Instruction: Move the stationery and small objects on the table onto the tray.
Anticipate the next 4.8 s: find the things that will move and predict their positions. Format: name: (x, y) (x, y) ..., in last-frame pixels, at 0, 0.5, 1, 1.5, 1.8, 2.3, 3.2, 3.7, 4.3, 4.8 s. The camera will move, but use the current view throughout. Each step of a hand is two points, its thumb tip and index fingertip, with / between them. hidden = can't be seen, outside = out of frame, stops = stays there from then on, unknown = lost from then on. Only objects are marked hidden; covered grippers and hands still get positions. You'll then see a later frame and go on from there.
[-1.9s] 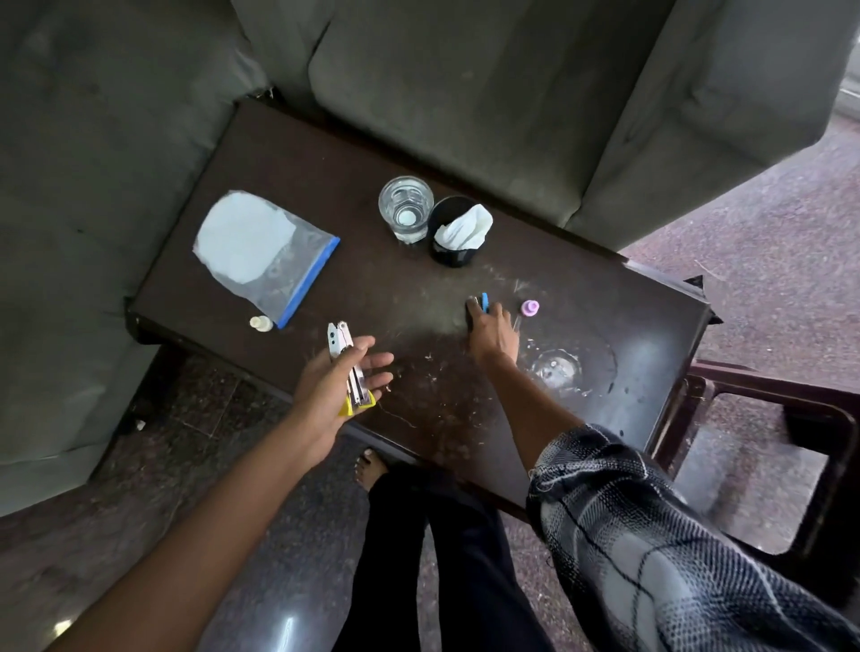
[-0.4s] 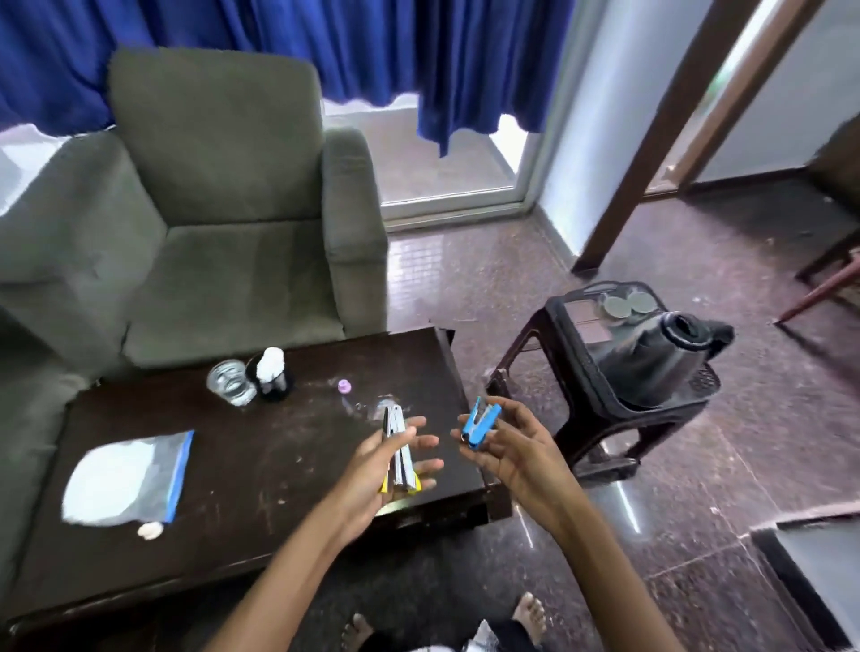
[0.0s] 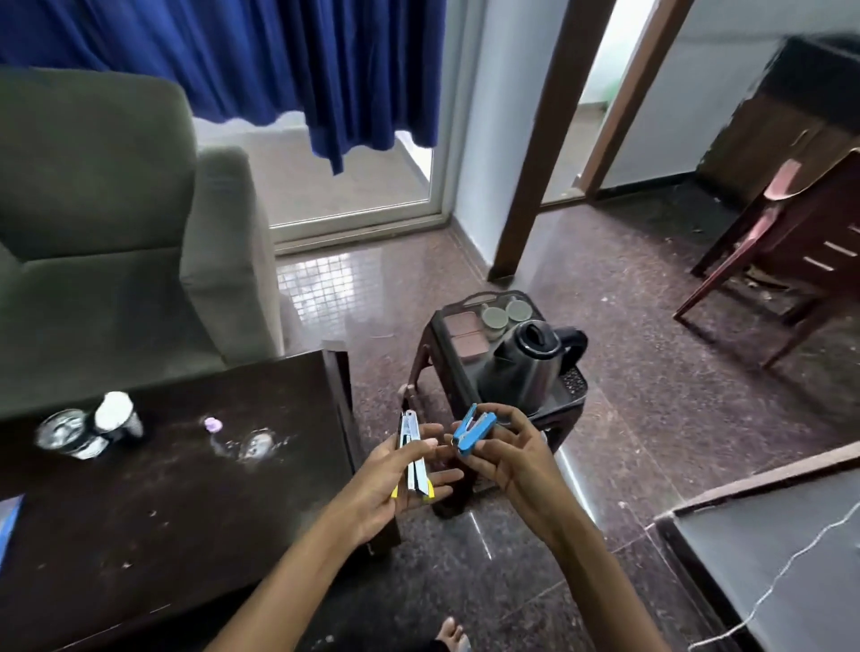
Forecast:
small blue stapler: (473, 429) (547, 339) (539, 285) (510, 335) (500, 354) stops
white and yellow staplers: (413, 456) (475, 363) (471, 305) (476, 284) (480, 290) (498, 285) (523, 329) (514, 332) (514, 304) (509, 272)
left hand: (437, 445)/(447, 434) (490, 355)/(496, 349) (483, 303)/(487, 296) (485, 275)/(483, 279) (488, 288)/(479, 285) (503, 289)/(491, 284) (484, 295)/(483, 295) (480, 307)/(480, 308) (486, 304)/(485, 307) (511, 280)/(505, 278)
right hand: (474, 448)/(473, 414) (549, 346)/(548, 333) (540, 294)/(544, 285) (512, 343)/(518, 335) (505, 356)/(509, 359) (503, 290)/(499, 290) (539, 337)/(539, 330) (528, 336)/(528, 330) (528, 312)/(530, 314) (521, 285)/(515, 280)

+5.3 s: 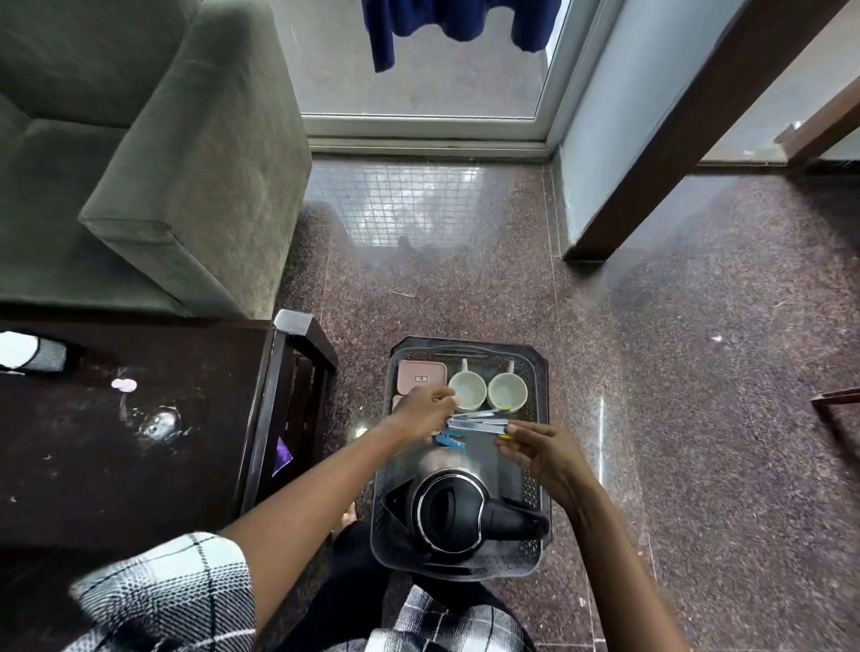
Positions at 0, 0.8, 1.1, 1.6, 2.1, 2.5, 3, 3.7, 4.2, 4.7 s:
left hand: (457, 398)/(457, 394) (396, 435)/(406, 426) (389, 441)/(400, 430) (212, 496)/(223, 483) outside outside outside outside outside outside
right hand: (505, 434)/(501, 429) (480, 437)/(482, 441) (484, 433)/(488, 438) (288, 456)/(263, 467) outside outside outside outside outside outside

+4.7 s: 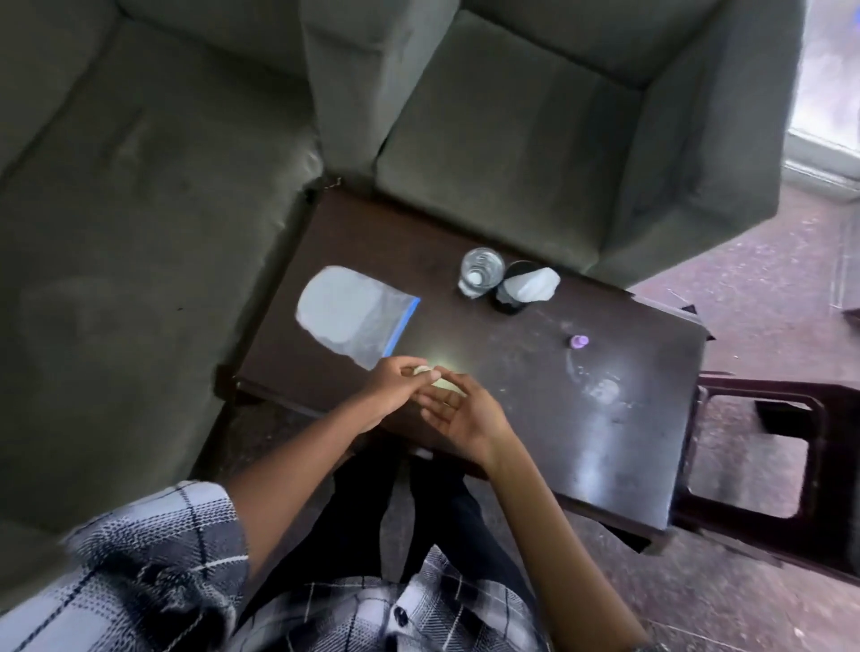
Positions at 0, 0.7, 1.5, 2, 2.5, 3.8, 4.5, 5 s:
small cream bottle: (423, 371) (506, 365) (586, 387) (747, 539) outside outside outside outside
small purple bottle: (579, 341) (572, 341) (659, 409) (836, 611) outside outside outside outside
left hand: (438, 373)/(428, 365) (529, 361)/(516, 353) (610, 386)/(596, 370) (782, 551)/(785, 539) outside outside outside outside
right hand: (449, 377)/(433, 374) (573, 357)/(569, 341) (650, 417)/(663, 400) (837, 625)/outside outside outside outside outside

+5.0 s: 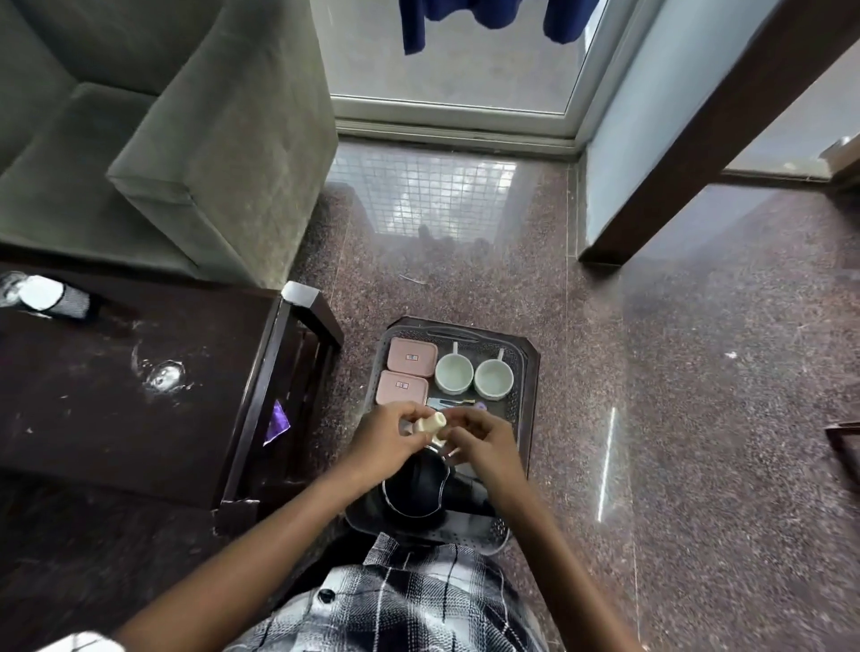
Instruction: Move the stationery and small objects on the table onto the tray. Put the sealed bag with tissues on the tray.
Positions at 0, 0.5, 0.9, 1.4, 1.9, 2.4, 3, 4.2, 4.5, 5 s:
small cream bottle: (431, 423) (505, 413) (498, 412) (494, 409) hidden hidden hidden hidden hidden hidden
left hand: (434, 432)/(435, 413) (425, 434)/(436, 418) (406, 445)/(419, 433) (403, 458)/(418, 446) (356, 437)/(370, 424) outside outside outside outside outside
right hand: (445, 434)/(436, 421) (503, 416)/(509, 412) (507, 414)/(502, 405) (501, 411)/(499, 403) (422, 401)/(419, 398) (7, 548)/outside outside outside outside outside

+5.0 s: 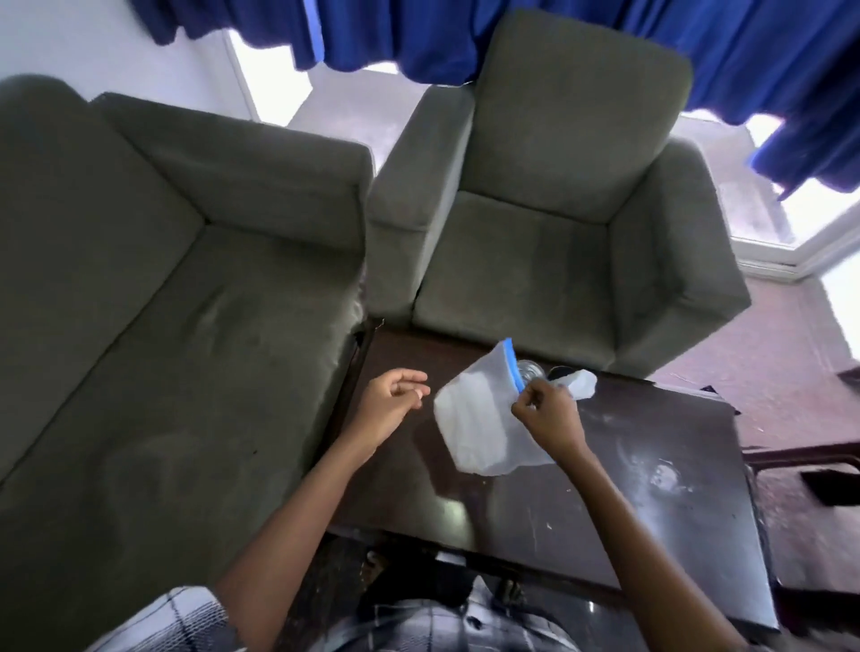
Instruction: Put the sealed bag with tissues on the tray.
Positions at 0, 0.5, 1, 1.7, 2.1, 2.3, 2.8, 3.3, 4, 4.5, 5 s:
zip bag with white tissues: (490, 414) (624, 453) (657, 454) (628, 427) (630, 419) (629, 415) (630, 385) (641, 369) (625, 396) (638, 386) (648, 395)
left hand: (416, 396)/(425, 381) (633, 450)/(628, 423) (716, 442)/(682, 424) (671, 393)/(650, 377) (683, 386)/(649, 359) (675, 380)/(650, 356) (661, 338)/(644, 334) (644, 377)/(635, 284) (621, 360)/(614, 350) (658, 401)/(618, 349) (660, 429)/(626, 399)
right hand: (521, 405)/(526, 410) (703, 442)/(716, 435) (802, 425)/(795, 399) (795, 392)/(811, 388) (812, 368)/(817, 374) (809, 366)/(822, 363) (720, 408)/(692, 396) (719, 402)/(763, 361) (740, 381)/(737, 394) (779, 380)/(758, 380) (730, 395)/(663, 395)

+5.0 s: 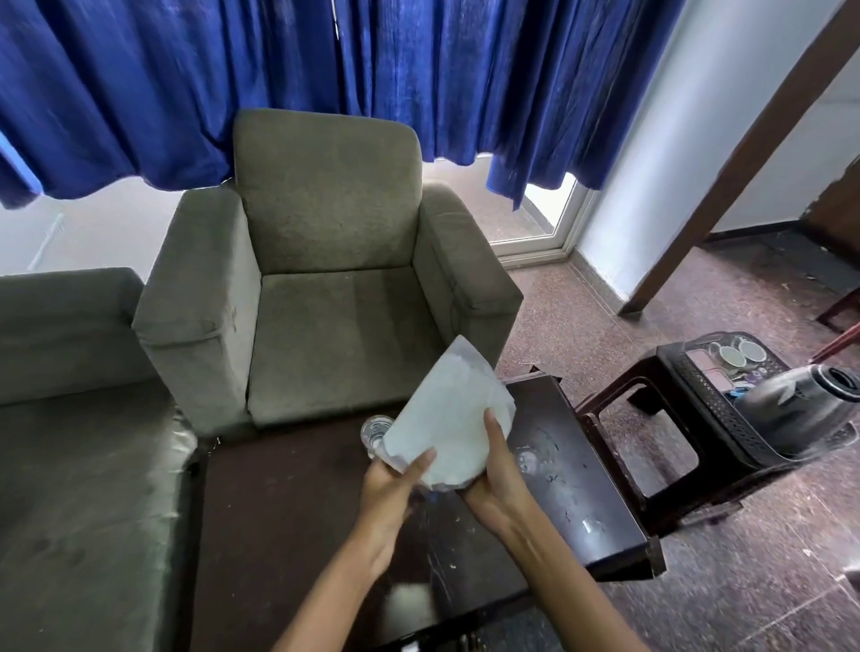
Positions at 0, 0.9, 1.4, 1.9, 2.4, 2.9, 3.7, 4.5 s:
zip bag with white tissues: (447, 417) (635, 470) outside outside outside outside (828, 388) (835, 388)
left hand: (443, 454)/(424, 433) (623, 435)/(621, 439) outside/(854, 452) outside outside/(854, 349) outside/(824, 366) stops
right hand: (482, 399)/(454, 414) (686, 442)/(654, 441) outside outside outside outside (836, 390)/(842, 389) (848, 384)/(850, 384)

